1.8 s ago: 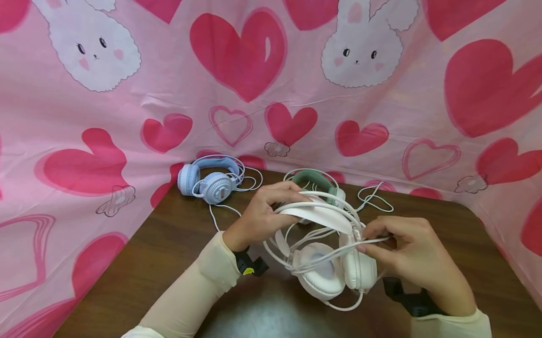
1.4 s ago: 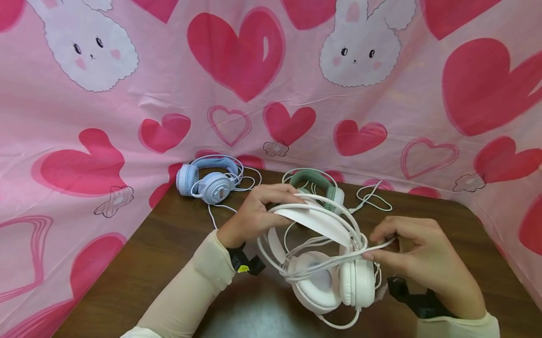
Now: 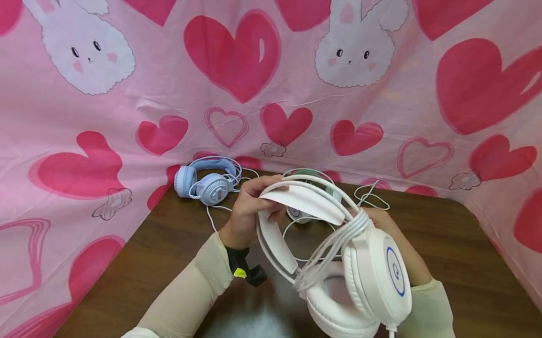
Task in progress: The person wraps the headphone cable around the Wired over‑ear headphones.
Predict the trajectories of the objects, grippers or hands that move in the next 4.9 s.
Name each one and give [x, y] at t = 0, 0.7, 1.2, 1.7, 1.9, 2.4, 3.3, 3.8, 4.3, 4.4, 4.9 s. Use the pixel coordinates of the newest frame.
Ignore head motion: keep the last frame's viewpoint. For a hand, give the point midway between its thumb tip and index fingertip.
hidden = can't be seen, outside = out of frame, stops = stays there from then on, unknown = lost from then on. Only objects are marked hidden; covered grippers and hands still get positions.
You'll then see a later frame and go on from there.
white over-ear headphones: [339, 258] [336, 200] [323, 181] [311, 176] [307, 175] [300, 174] [287, 169] [285, 173] [283, 175] [284, 178] [296, 194]
left hand: [278, 192] [259, 169] [247, 163] [240, 158] [239, 158] [239, 159] [239, 157] [246, 158] [249, 156] [252, 158] [269, 168]
right hand: [346, 225] [329, 207] [301, 232] [303, 240] [301, 240] [296, 240] [289, 240] [294, 248] [300, 249] [301, 249] [320, 248]

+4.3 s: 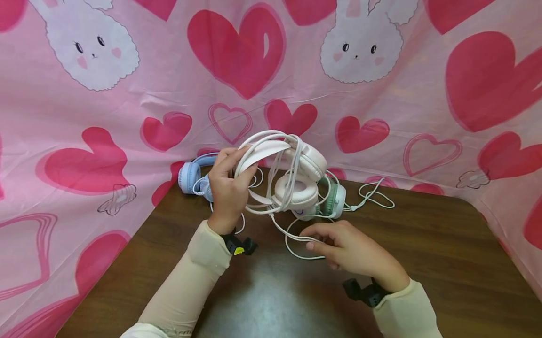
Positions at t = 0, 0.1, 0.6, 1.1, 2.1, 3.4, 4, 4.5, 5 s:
white over-ear headphones: [286, 173] [288, 176] [300, 192] [313, 227] [320, 244] [329, 261] [351, 264] [378, 264] [395, 257]
left hand: [253, 154] [255, 155] [273, 165] [297, 187] [301, 196] [308, 209] [306, 210] [295, 200] [293, 187]
right hand: [303, 248] [305, 247] [323, 247] [344, 240] [346, 212] [349, 233] [376, 239] [407, 240] [427, 238]

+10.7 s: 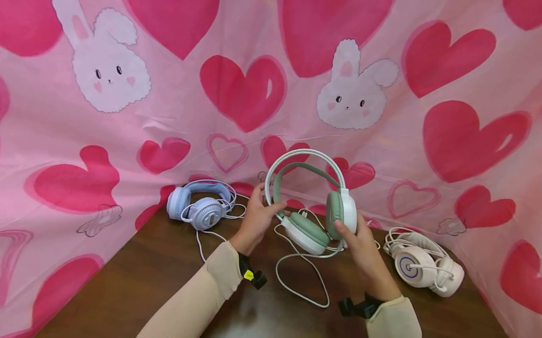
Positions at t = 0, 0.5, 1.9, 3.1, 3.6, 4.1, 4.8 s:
green and white over-ear headphones: [311, 205] [318, 216] [314, 219] [301, 208] [309, 226] [314, 244] [317, 270]
left hand: [279, 194] [279, 188] [277, 193] [279, 189] [301, 207] [313, 223] [315, 238]
right hand: [342, 214] [357, 211] [356, 215] [334, 237] [328, 243] [332, 258] [347, 266]

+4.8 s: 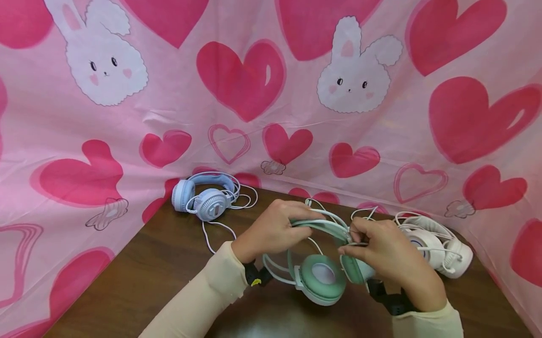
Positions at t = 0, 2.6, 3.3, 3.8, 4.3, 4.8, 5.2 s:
green and white over-ear headphones: [322, 255] [354, 236] [318, 188] [302, 181] [287, 176] [278, 176] [282, 186]
left hand: [318, 225] [290, 186] [261, 168] [248, 162] [237, 157] [243, 158] [261, 167]
right hand: [351, 250] [336, 215] [311, 221] [309, 223] [305, 232] [308, 235] [313, 238]

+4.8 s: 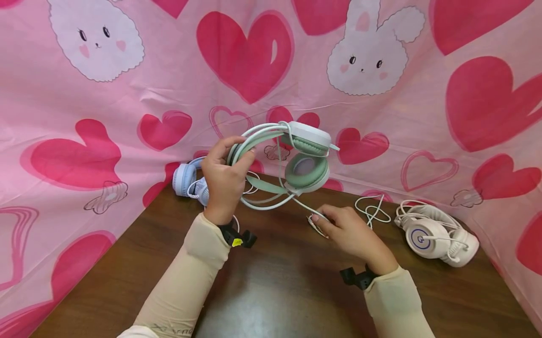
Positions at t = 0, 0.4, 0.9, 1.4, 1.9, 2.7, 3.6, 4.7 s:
green and white over-ear headphones: [285, 162] [290, 173] [305, 196] [310, 222] [310, 231] [310, 239] [323, 271] [351, 250]
left hand: [249, 143] [267, 153] [293, 173] [313, 200] [312, 210] [309, 215] [302, 222] [296, 185]
right hand: [315, 224] [321, 228] [332, 233] [331, 238] [339, 237] [353, 233] [361, 243] [347, 219]

